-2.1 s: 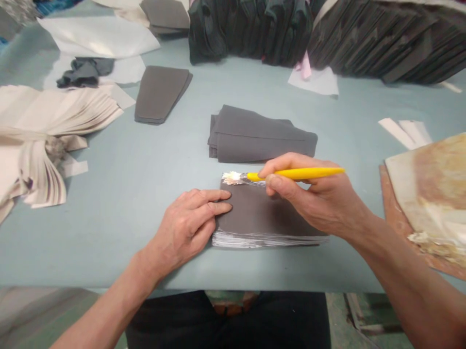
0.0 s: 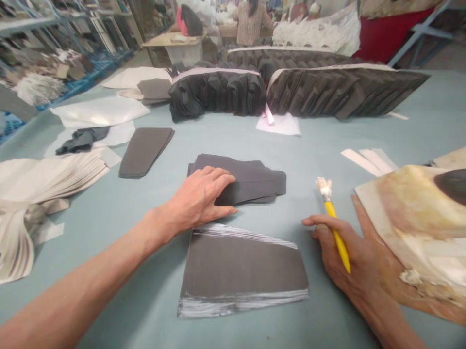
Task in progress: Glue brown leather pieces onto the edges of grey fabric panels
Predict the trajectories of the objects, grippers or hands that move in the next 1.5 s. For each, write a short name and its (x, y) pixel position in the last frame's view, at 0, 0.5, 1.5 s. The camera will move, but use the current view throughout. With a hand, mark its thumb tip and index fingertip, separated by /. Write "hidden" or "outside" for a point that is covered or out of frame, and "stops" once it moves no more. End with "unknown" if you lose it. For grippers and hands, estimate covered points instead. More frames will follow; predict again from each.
left hand: (232, 208)/(232, 185) (233, 189)/(232, 187) (225, 168)/(208, 176)

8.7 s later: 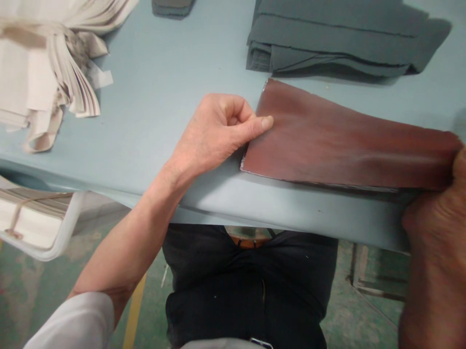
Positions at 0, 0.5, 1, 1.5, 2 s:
brown leather piece with grey backing: (346, 141) (341, 140) (335, 140) stops
left hand: (282, 125)/(243, 134) (286, 123)/(242, 136) (277, 122)/(244, 138) (264, 123)/(244, 136) (263, 124)/(244, 136)

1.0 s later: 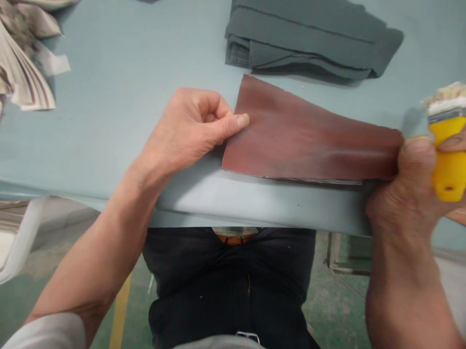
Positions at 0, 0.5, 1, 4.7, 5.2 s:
yellow-handled glue brush: (448, 141) (457, 141) (462, 140) (453, 131) (446, 129)
brown leather piece with grey backing: (309, 139) (310, 137) (309, 137) (303, 136) (300, 136)
left hand: (256, 121)/(224, 137) (244, 122)/(225, 135) (243, 123)/(225, 135) unknown
right hand: (420, 138)/(426, 156) (422, 145)/(429, 156) (414, 147)/(421, 154) (384, 153)/(406, 157) (379, 155)/(403, 153)

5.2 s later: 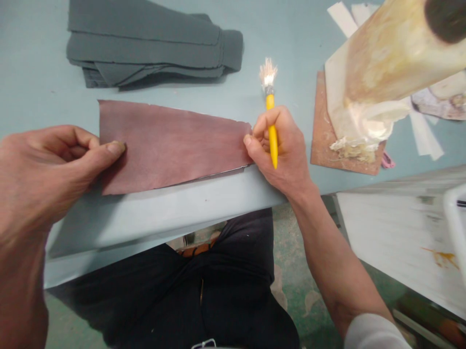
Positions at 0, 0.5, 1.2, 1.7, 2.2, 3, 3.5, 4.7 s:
yellow-handled glue brush: (270, 111) (271, 110) (286, 128) (270, 149) (278, 122) (263, 123) (262, 123) (230, 112)
brown leather piece with grey backing: (173, 145) (173, 145) (191, 149) (182, 151) (181, 148) (178, 150) (179, 152) (166, 152)
right hand: (248, 142)/(256, 137) (247, 141)/(254, 138) (248, 148)/(255, 137) (245, 151)/(246, 147) (247, 150)/(249, 147) (239, 144)/(232, 149) (238, 144)/(235, 149) (207, 139)/(208, 115)

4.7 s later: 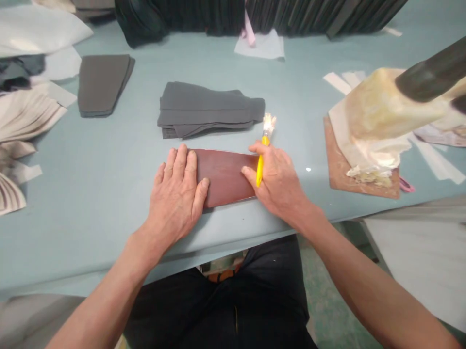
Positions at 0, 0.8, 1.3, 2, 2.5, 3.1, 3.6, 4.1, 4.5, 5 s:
yellow-handled glue brush: (264, 149) (285, 156) (303, 157) (300, 160) (300, 160) (301, 163) (301, 159) (294, 140) (293, 144) (305, 140)
brown leather piece with grey backing: (215, 178) (227, 177) (230, 176) (228, 176) (227, 176) (225, 176) (226, 175) (228, 171) (227, 172) (226, 175)
left hand: (204, 180)/(193, 153) (200, 182)/(190, 151) (223, 184)/(218, 151) (247, 177)/(241, 149) (246, 173)/(239, 148) (243, 173)/(237, 150) (242, 177)/(236, 149) (240, 179)/(236, 149) (237, 181)/(237, 149) (242, 177)/(236, 151)
right hand: (246, 168)/(248, 152) (273, 169)/(272, 156) (284, 169)/(288, 162) (282, 171)/(289, 169) (281, 172)/(289, 170) (281, 173)/(288, 174) (280, 168)/(286, 165) (262, 155)/(276, 145) (265, 154)/(275, 145) (281, 152)/(285, 142)

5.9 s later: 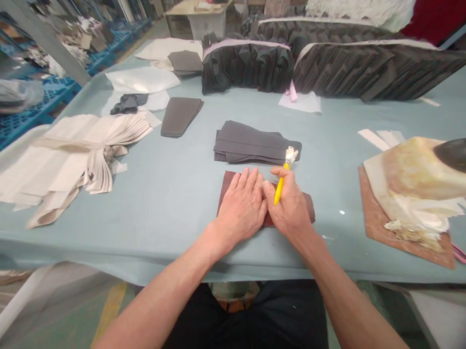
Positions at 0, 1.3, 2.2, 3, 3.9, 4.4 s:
yellow-handled glue brush: (284, 174) (341, 205) (352, 199) (371, 203) (300, 211) (298, 214)
brown leather piece with grey backing: (265, 202) (263, 198) (271, 199) (275, 199) hidden hidden
grey fabric panel: hidden hidden hidden hidden (193, 167) (178, 220)
left hand: (265, 199)/(260, 176) (221, 176)/(221, 161) unknown
right hand: (266, 182)/(271, 172) (327, 205)/(325, 202) (328, 200)/(337, 194) (345, 197)/(351, 194) (278, 218)/(281, 212) (277, 217)/(282, 213)

